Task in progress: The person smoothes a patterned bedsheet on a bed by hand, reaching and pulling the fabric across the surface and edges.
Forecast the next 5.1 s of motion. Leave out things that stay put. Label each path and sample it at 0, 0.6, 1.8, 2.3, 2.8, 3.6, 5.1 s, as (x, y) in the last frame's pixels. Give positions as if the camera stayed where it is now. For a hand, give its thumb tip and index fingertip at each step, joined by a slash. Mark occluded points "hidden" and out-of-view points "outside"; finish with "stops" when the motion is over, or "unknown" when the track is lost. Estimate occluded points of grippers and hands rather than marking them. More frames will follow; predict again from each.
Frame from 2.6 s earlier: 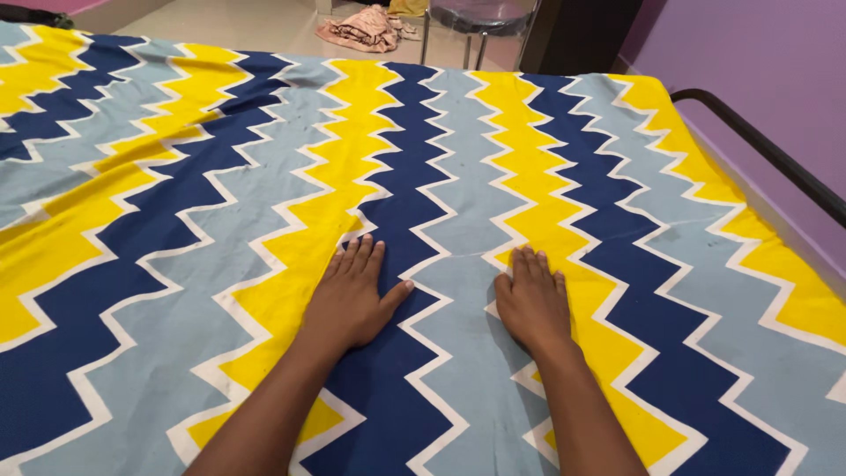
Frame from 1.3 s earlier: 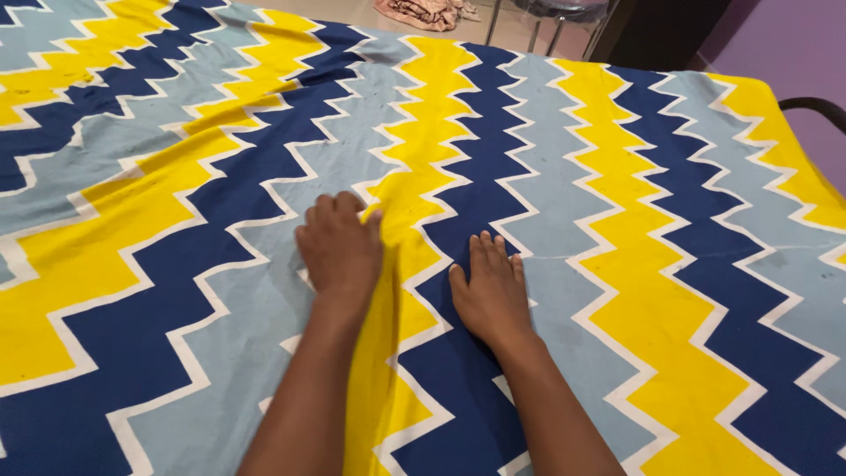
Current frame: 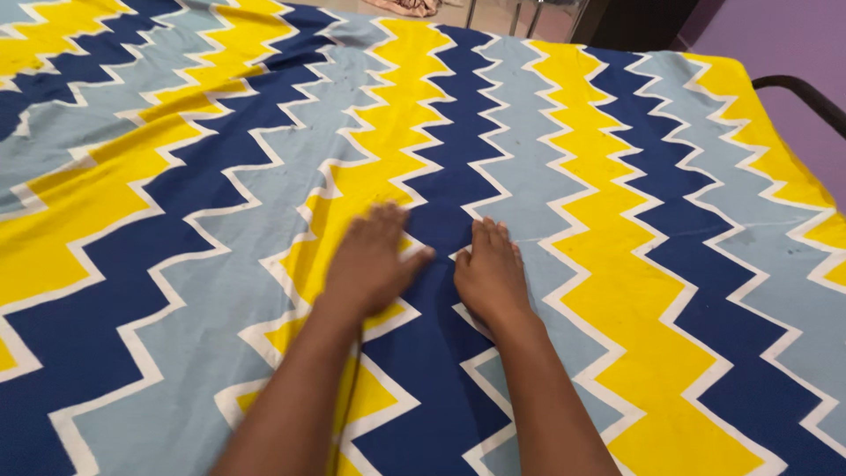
yellow and blue zigzag bedsheet: (403, 251) (392, 244) (344, 233) (320, 231) (361, 229) (353, 235) (347, 233)
left hand: (426, 251)/(399, 210) (396, 243)/(400, 214) (407, 251)/(394, 212) (398, 252)/(389, 219) (343, 262)/(315, 265) (292, 226)/(282, 231) (376, 301)/(348, 235)
right hand: (463, 252)/(480, 221) (406, 243)/(430, 214) (435, 237)/(454, 212) (426, 252)/(453, 216) (442, 251)/(470, 229) (441, 250)/(468, 224) (452, 245)/(490, 219)

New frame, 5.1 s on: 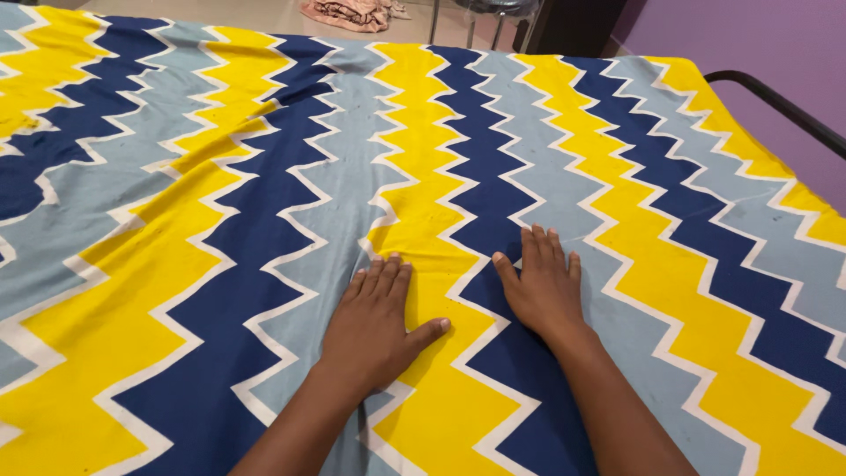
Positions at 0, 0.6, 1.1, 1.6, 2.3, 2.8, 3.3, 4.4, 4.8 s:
yellow and blue zigzag bedsheet: (397, 258) (405, 257) (382, 253) (375, 251) (358, 253) (333, 258) (317, 258) (317, 257) (289, 260)
left hand: (448, 323)/(402, 260) (421, 306)/(392, 260) (358, 267)/(339, 273) (333, 253)/(321, 262) (303, 250)/(288, 252) (279, 251)/(261, 256) (272, 248)/(259, 257) (231, 235)/(212, 243) (213, 235)/(209, 260)
right hand: (498, 260)/(528, 231) (444, 284)/(443, 254) (436, 268)/(461, 239) (437, 271)/(463, 242) (440, 271)/(467, 242) (438, 273)/(464, 244) (352, 266)/(372, 230) (366, 268)/(391, 235) (343, 267)/(383, 233)

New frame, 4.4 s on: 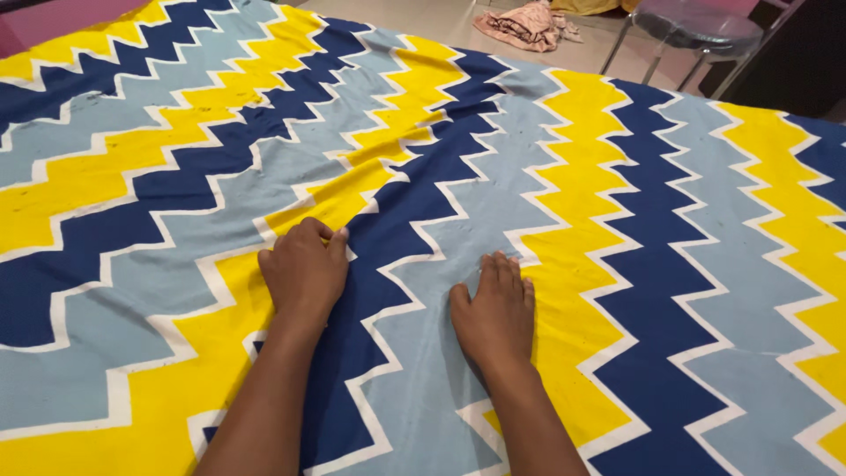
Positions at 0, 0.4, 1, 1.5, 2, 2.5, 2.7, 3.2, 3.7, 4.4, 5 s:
yellow and blue zigzag bedsheet: (416, 264) (389, 263) (386, 248) (400, 250) (387, 249) (409, 253) (411, 258) (421, 261) (414, 262) (388, 249) (370, 253)
left hand: (345, 231)/(326, 235) (328, 228)/(319, 250) (342, 246)/(319, 244) (328, 231)/(313, 237) (334, 235)/(322, 241) (330, 233)/(321, 238) (339, 229)/(324, 221) (383, 294)/(389, 280) (363, 259)/(363, 250) (325, 230)/(318, 229) (309, 216)/(307, 218)
right hand: (463, 284)/(491, 255) (440, 280)/(483, 252) (402, 262)/(429, 281) (412, 270)/(426, 283) (373, 274)/(389, 275) (374, 273)/(388, 279) (379, 270)/(395, 276) (404, 298)/(421, 303) (410, 282)/(428, 281) (363, 266)/(383, 254) (328, 277)/(341, 278)

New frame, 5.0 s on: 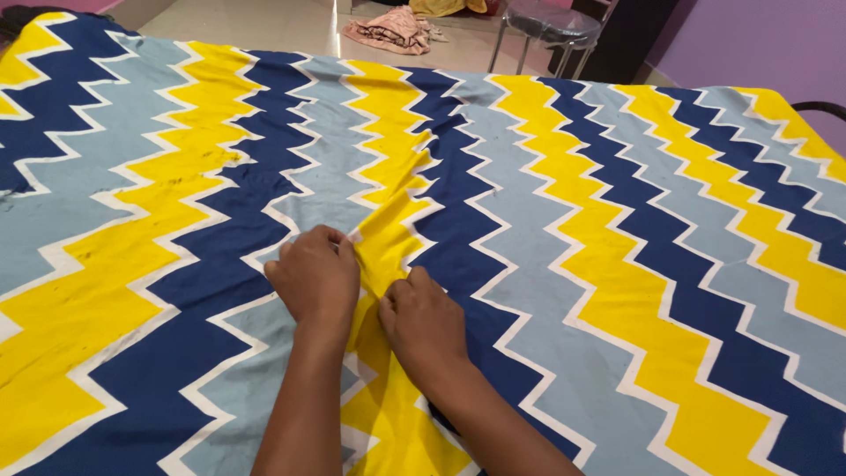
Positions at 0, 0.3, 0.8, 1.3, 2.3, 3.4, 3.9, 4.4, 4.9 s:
yellow and blue zigzag bedsheet: (416, 271) (412, 275) (414, 279) (416, 279) (379, 281) (341, 222) (323, 190) (300, 155) (321, 170)
left hand: (344, 242)/(339, 244) (337, 240)/(332, 244) (354, 267)/(309, 267) (322, 264)/(306, 271) (329, 277)/(310, 268) (296, 212)/(260, 199) (280, 185)/(271, 195) (261, 171)/(266, 169) (287, 167)/(294, 172)
right hand: (381, 303)/(392, 302) (369, 307)/(378, 305) (366, 327)/(387, 325) (364, 329)/(373, 332) (355, 347)/(370, 353) (375, 231)/(382, 221) (367, 209)/(374, 201) (336, 188)/(342, 179) (302, 204)/(312, 209)

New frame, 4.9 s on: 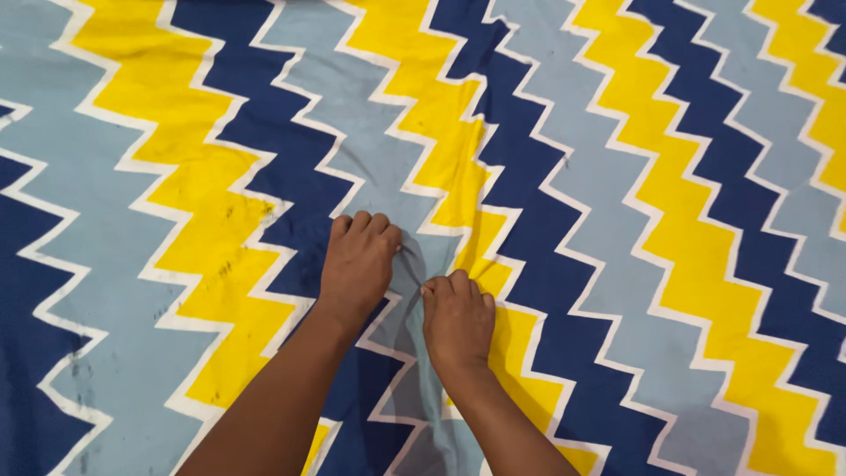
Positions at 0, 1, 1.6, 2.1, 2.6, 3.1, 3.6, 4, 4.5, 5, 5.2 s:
yellow and blue zigzag bedsheet: (423, 238) (394, 218) (380, 221) (376, 222) (382, 228) (369, 222) (346, 217) (338, 213) (340, 208) (335, 210) (335, 215)
left hand: (390, 246)/(395, 246) (344, 236)/(322, 234) (307, 238)/(297, 243) (338, 277)/(331, 268) (320, 294)/(323, 290) (285, 242)/(275, 229) (275, 208)/(233, 196) (264, 210)/(254, 215) (236, 212)/(214, 214) (235, 218)/(219, 218) (235, 216)/(232, 220)
right hand: (422, 291)/(429, 288) (358, 299)/(368, 285) (336, 299)/(343, 297) (364, 310)/(377, 301) (340, 337)/(345, 333) (351, 282)/(352, 261) (294, 265)/(294, 249) (297, 263)/(305, 256) (278, 278)/(282, 268) (266, 275)/(275, 265) (269, 269)/(278, 268)

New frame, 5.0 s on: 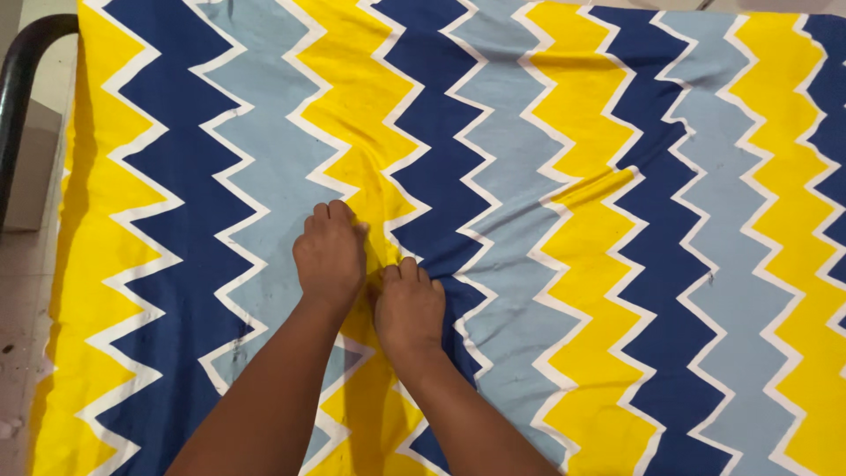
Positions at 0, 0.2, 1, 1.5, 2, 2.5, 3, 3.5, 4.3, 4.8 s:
yellow and blue zigzag bedsheet: (452, 242) (450, 246) (451, 248) (457, 248) (473, 252) (479, 265) (490, 274) (476, 282) (436, 279) (417, 273)
left hand: (361, 228)/(348, 225) (361, 226)/(357, 229) (342, 212)/(328, 233) (347, 244)/(326, 251) (360, 282)/(334, 297) (387, 344)/(390, 325) (378, 353)/(388, 338) (312, 333)/(291, 327) (263, 297)/(250, 303) (311, 308)/(309, 280)
right hand: (376, 288)/(386, 280) (380, 283)/(387, 283) (352, 305)/(364, 289) (338, 323)/(345, 313) (386, 368)/(396, 363) (384, 382)/(404, 369) (390, 384)/(397, 381) (406, 353)/(412, 336) (339, 327)/(350, 287) (346, 301)/(353, 265)

